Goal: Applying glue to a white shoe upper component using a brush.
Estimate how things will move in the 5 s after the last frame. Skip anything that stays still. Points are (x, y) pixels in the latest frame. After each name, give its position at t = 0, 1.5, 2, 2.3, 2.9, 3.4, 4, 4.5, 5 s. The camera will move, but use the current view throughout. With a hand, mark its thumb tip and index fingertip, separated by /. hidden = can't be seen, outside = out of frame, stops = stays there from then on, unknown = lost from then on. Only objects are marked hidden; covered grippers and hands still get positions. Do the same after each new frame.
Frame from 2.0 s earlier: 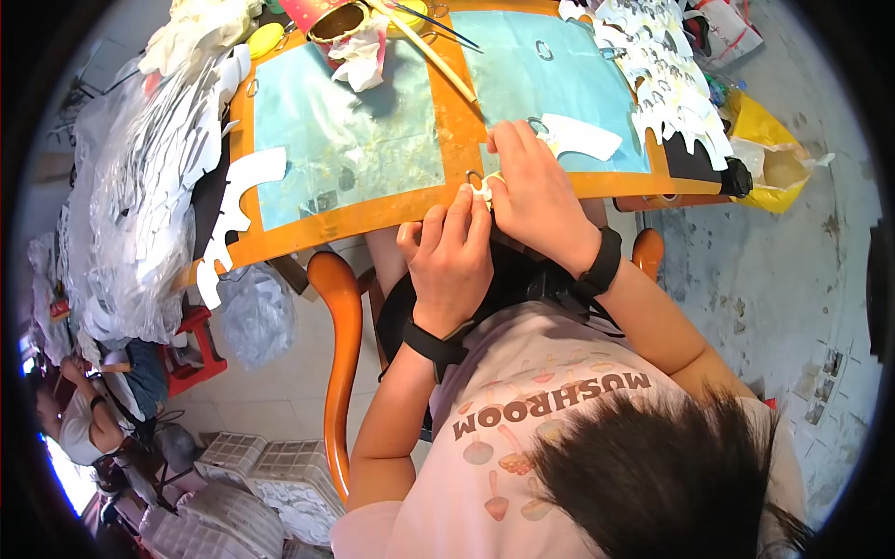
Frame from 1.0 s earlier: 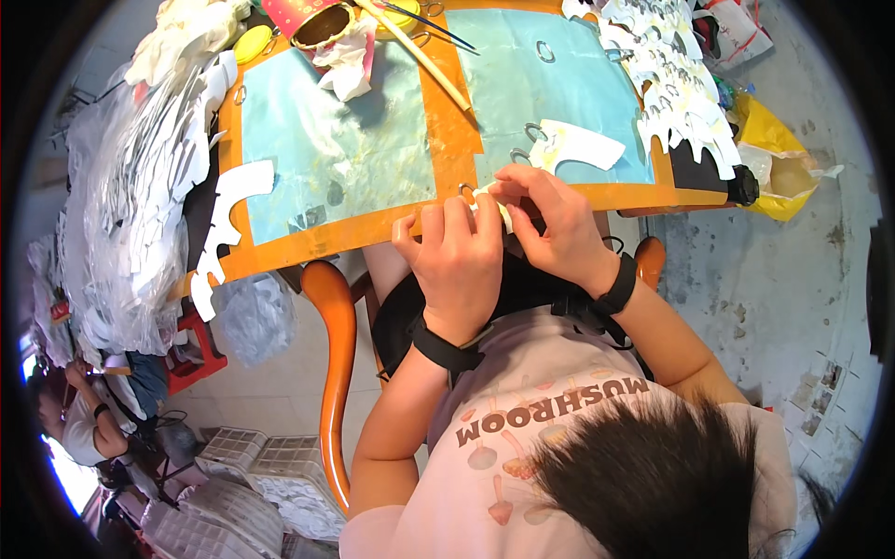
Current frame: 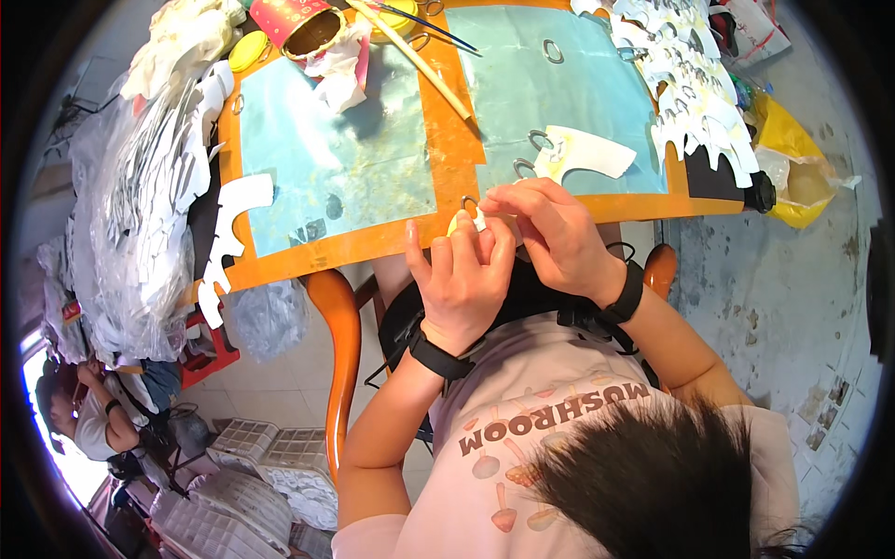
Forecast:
white scalloped shoe upper piece: (534, 179) (528, 181) (525, 180) (522, 183) (519, 186) (526, 178) (511, 185) (486, 271) (482, 288)
left hand: (474, 234)/(487, 218) (462, 214)/(462, 220) (454, 234)/(468, 221) (450, 250)/(465, 233) (449, 243)/(463, 231) (456, 249)/(481, 213) (457, 245)/(437, 227) (461, 255)/(466, 255) (456, 288)/(463, 260)
right hand: (514, 230)/(494, 196) (493, 224)/(489, 212) (507, 225)/(494, 217) (517, 235)/(496, 224) (523, 231)/(490, 222) (518, 202)/(498, 198) (463, 202)/(467, 184) (485, 260)/(495, 242) (492, 265)/(498, 272)

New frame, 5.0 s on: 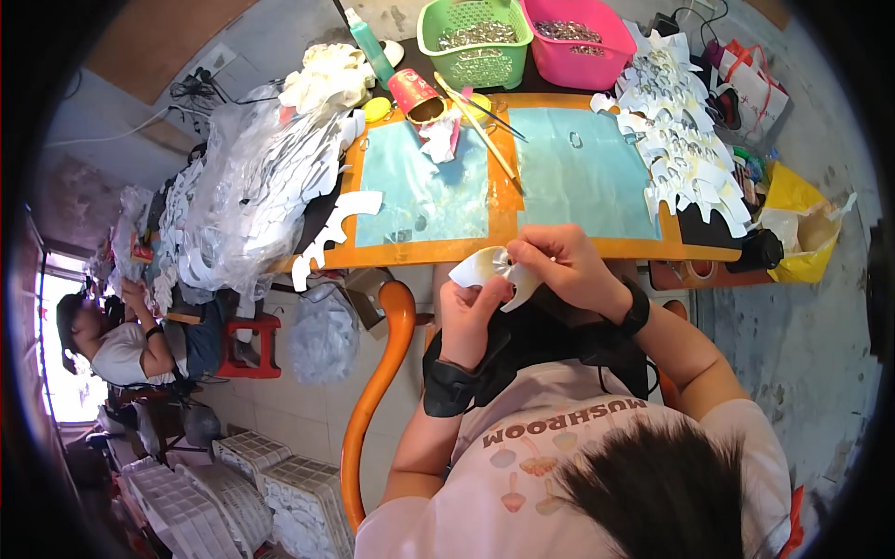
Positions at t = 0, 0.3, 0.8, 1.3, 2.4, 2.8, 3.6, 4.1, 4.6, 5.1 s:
white scalloped shoe upper piece: (509, 275) (519, 289) (521, 297) (532, 301) (535, 286) (527, 284) (486, 250) (471, 242) (484, 232) (492, 232)
oval metal ring: (575, 140) (575, 140) (575, 140) (575, 140) (575, 140) (575, 140) (575, 139) (543, 207) (518, 240) (523, 228)
left hand: (492, 275)/(500, 262) (507, 282)/(505, 266) (506, 272)/(514, 286) (519, 290)/(513, 272) (508, 271)/(523, 272) (500, 268)/(514, 262) (483, 261)/(476, 256) (467, 259)/(464, 248) (473, 234)/(465, 230) (479, 233)/(473, 225)
right hand: (514, 249)/(520, 264) (517, 257)/(524, 274) (520, 276)/(529, 292) (534, 272)/(535, 294) (543, 251)/(541, 277) (536, 245)/(535, 274) (575, 148)/(571, 137) (548, 207)/(538, 198) (529, 239)/(522, 234) (528, 226)/(524, 230)

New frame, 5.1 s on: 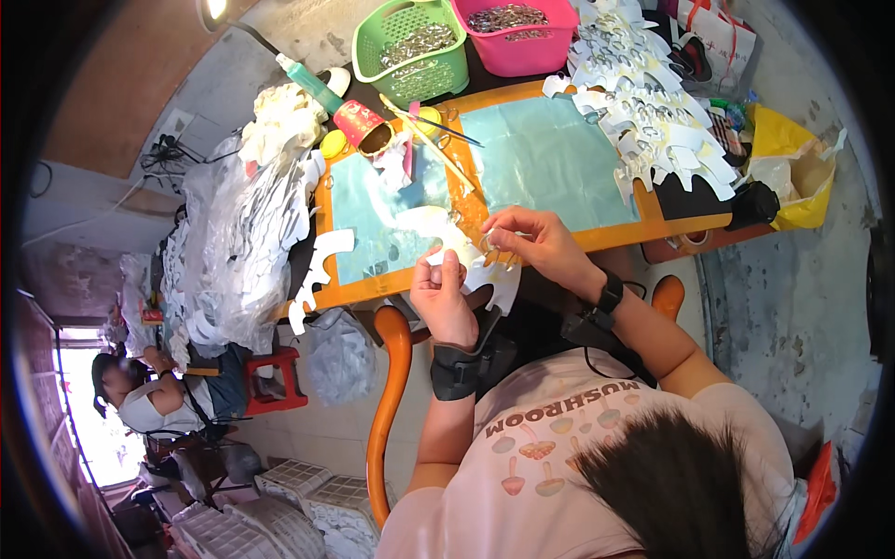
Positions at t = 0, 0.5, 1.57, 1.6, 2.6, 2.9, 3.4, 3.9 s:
white scalloped shoe upper piece: (461, 249) (468, 249) (483, 244) (485, 245) (532, 226) stops
oval metal ring: (488, 242) (475, 245) (492, 232) (496, 233) (499, 228) stops
left hand: (448, 253)/(443, 245) (461, 254)/(456, 245) (491, 249)/(468, 245) (493, 249)/(470, 244) (507, 244)/(490, 224) (507, 236)/(496, 213) (503, 261)/(509, 237) (504, 250)/(508, 234)
right hand: (494, 238)/(491, 242) (482, 232)/(487, 236) (510, 244)/(510, 232) (512, 244)/(512, 232) (513, 232)/(515, 227) (525, 240)/(521, 233) (535, 249)/(526, 238) (523, 230)/(529, 224)

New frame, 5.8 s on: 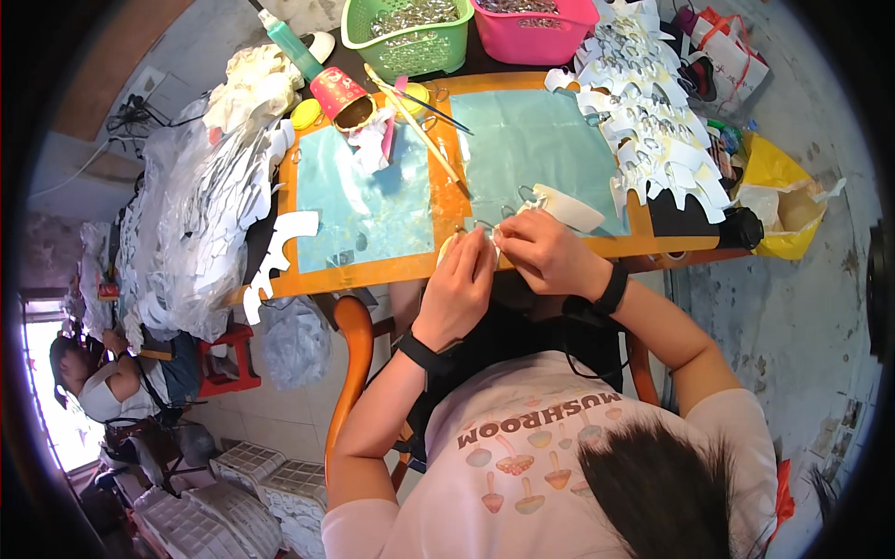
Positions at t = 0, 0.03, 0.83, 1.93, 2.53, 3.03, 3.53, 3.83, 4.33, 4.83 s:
oval metal ring: (484, 225) (484, 224) (514, 213) hidden (522, 107) stops
oval metal ring: (442, 94) (442, 94) (442, 94) (443, 89) (502, 179) (474, 225) (488, 226) stops
left hand: (486, 262)/(493, 242) (487, 263)/(494, 243) (483, 265)/(484, 242) (492, 265)/(492, 248) (490, 257)/(481, 241) (492, 254)/(488, 240) (491, 254)/(495, 239) (489, 246)/(492, 236) (490, 236)/(493, 231) (482, 256)/(492, 243)
right hand: (513, 252)/(505, 242) (514, 252)/(504, 241) (520, 215)/(513, 211) (468, 106)/(458, 98) (511, 172)/(496, 172) (485, 223)/(477, 214) (501, 234)/(499, 225) (513, 250)/(503, 237) (516, 249)/(511, 239) (515, 254)/(505, 242)

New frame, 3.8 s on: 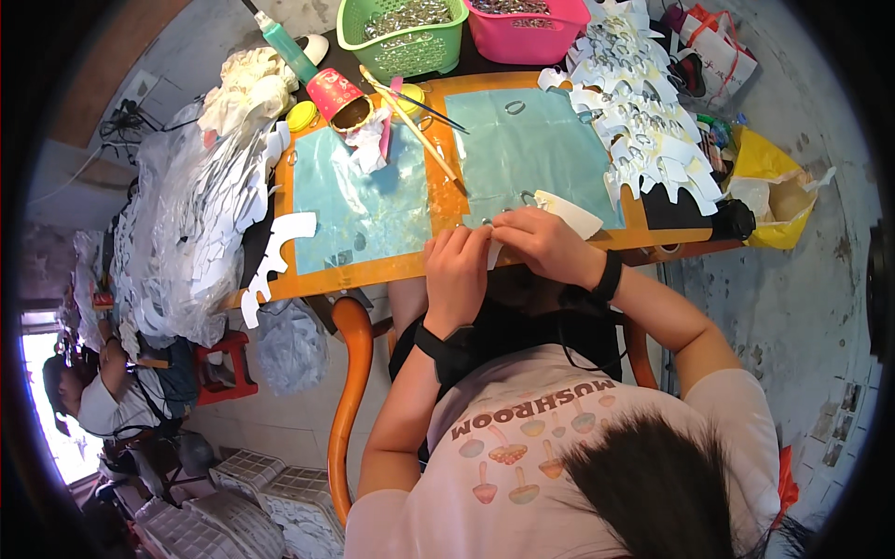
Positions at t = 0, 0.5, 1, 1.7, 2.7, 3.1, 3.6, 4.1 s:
left hand: (485, 245)/(488, 234) (486, 234)/(489, 230) (480, 254)/(488, 241) (476, 267)/(488, 250) (480, 258)/(500, 233) (478, 261)/(496, 235) (476, 238)/(481, 231) (478, 240)/(486, 231)
right hand: (510, 247)/(499, 235) (513, 247)/(508, 236) (512, 251)/(502, 240) (505, 235)/(512, 229) (523, 234)/(512, 207) (522, 242)/(505, 216) (505, 246)/(498, 225) (512, 248)/(499, 236)

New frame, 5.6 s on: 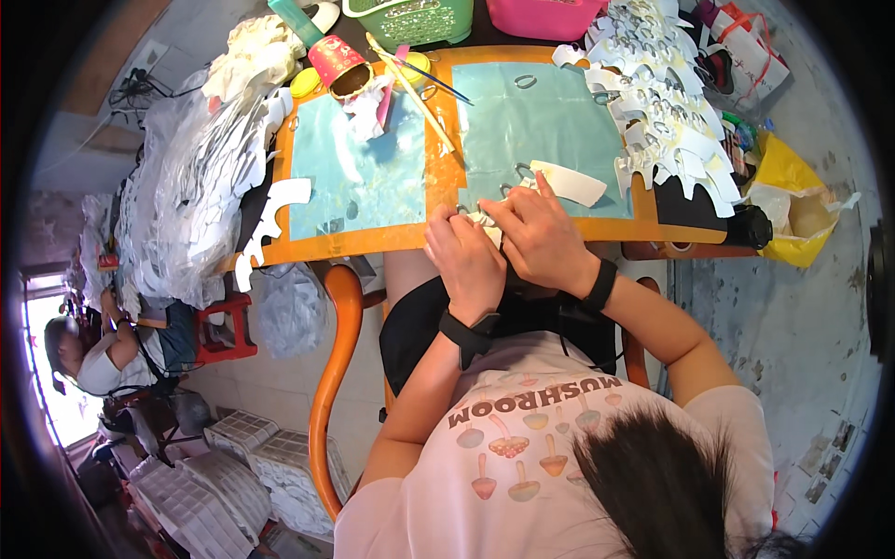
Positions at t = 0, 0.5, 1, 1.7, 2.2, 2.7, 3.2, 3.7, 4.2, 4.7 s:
left hand: (478, 225)/(469, 221) (472, 211)/(463, 205) (475, 232)/(480, 213) (482, 224)/(486, 220) (478, 233)/(489, 222) (477, 246)/(487, 225) (493, 230)/(498, 210) (492, 221)/(491, 220) (497, 229)/(499, 216) (493, 242)/(480, 214)

